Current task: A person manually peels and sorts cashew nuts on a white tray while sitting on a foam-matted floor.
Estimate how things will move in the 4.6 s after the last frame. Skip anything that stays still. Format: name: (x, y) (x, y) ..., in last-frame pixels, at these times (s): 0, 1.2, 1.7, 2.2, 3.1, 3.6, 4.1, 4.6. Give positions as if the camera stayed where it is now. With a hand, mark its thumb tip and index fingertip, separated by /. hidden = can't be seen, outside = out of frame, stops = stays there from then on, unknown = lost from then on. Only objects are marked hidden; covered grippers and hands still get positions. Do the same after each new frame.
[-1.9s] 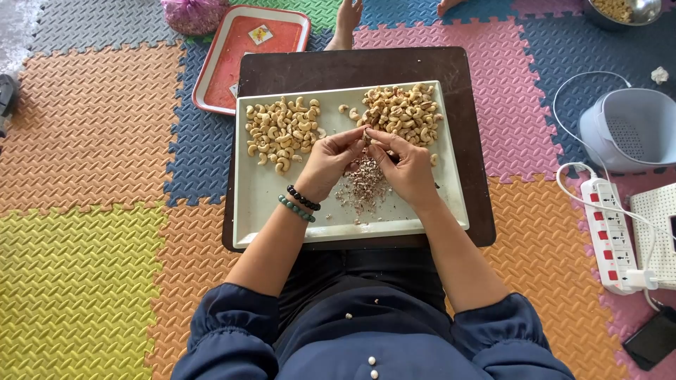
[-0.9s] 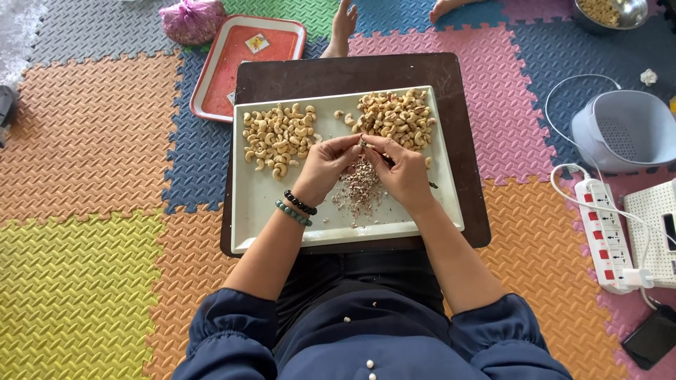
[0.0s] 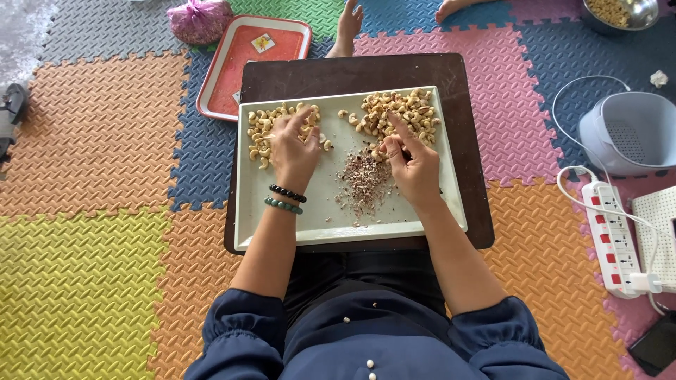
small black peeling knife: (408, 155) (391, 158) (388, 160) (392, 158) (394, 161) (389, 165) stops
cashew nut: (342, 113) (357, 137) (361, 141) (364, 141) (359, 144) (357, 139) stops
left hand: (316, 129)/(310, 108) (357, 144)/(362, 132) (358, 149)/(362, 138) (358, 148)/(363, 139) (353, 144)/(359, 141) (355, 145)/(355, 135) (351, 144)/(353, 128) (355, 147)/(357, 124)
right hand: (389, 140)/(387, 116) (366, 148)/(363, 132) (366, 148)/(359, 134) (371, 148)/(365, 133) (368, 152)/(360, 140) (366, 151)/(359, 138) (361, 152)/(359, 140) (363, 153)/(363, 133)

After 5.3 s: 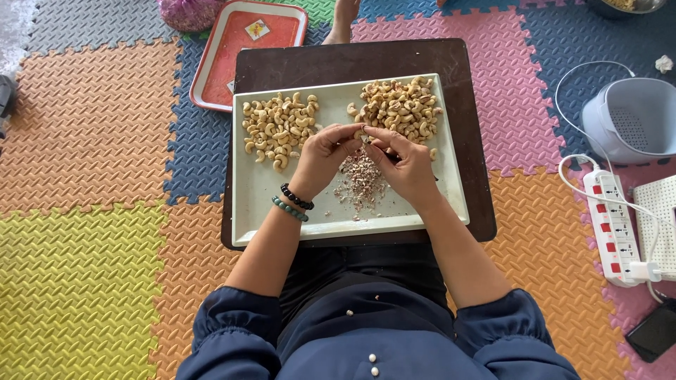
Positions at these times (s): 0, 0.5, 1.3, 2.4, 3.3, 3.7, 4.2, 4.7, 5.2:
small black peeling knife: (393, 154) (399, 153) (400, 156) (401, 153) (402, 154) (394, 158) (404, 159) (418, 149) (418, 151)
left hand: (359, 142)/(360, 123) (359, 140)/(359, 129) (355, 133)/(353, 119) (357, 133)/(358, 122) (360, 135)/(363, 128) (356, 141)/(363, 133) (355, 140)/(362, 141) (321, 122)/(321, 113) (354, 110)/(355, 109)
right hand: (365, 148)/(365, 130) (369, 142)/(362, 133) (379, 138)/(372, 124) (377, 136)/(373, 128) (378, 140)/(373, 127) (367, 148)/(364, 134) (371, 147)/(359, 135) (396, 128)/(390, 117) (398, 130)/(395, 112)

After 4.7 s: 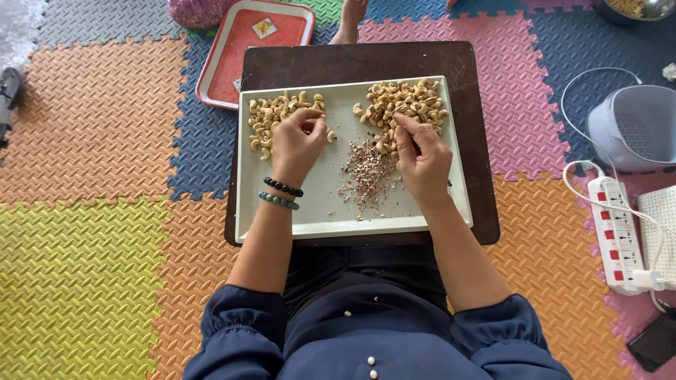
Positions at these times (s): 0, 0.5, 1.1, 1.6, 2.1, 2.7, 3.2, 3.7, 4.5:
small black peeling knife: (419, 151) (419, 154) (399, 152) (394, 154) (393, 157) (393, 157) stops
cashew nut: (358, 109) (357, 112) (369, 138) (362, 131) (358, 135) (359, 136) (358, 137) (354, 127) (360, 136)
left hand: (324, 123)/(324, 115) (357, 112)/(358, 111) (359, 143)/(364, 130) (358, 143)/(359, 123) (358, 144)/(357, 125) (359, 144)/(357, 127) (360, 144)/(358, 130) (355, 137)/(353, 122) (362, 147)/(355, 133)
right hand: (397, 130)/(392, 119) (399, 132)/(396, 114) (371, 138)/(368, 126) (368, 144)/(367, 126) (366, 147)/(365, 129) (365, 148)/(364, 131) (364, 143)/(361, 137) (374, 135)/(370, 118) (368, 142)/(363, 133)

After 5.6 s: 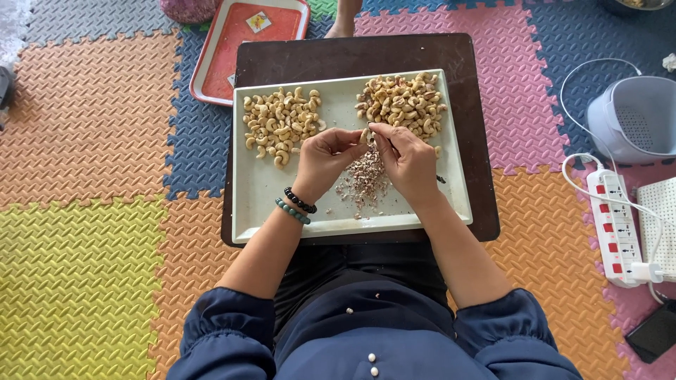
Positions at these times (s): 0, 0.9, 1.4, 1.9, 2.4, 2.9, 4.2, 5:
left hand: (365, 150)/(358, 134) (362, 143)/(357, 129) (367, 148)/(360, 132) (367, 149)/(357, 126) (359, 137)/(356, 118) (355, 138)/(357, 122) (356, 142)/(358, 126) (355, 143)/(356, 118)
right hand: (377, 134)/(370, 128) (370, 143)/(366, 131) (374, 148)/(367, 137) (370, 147)/(364, 139) stops

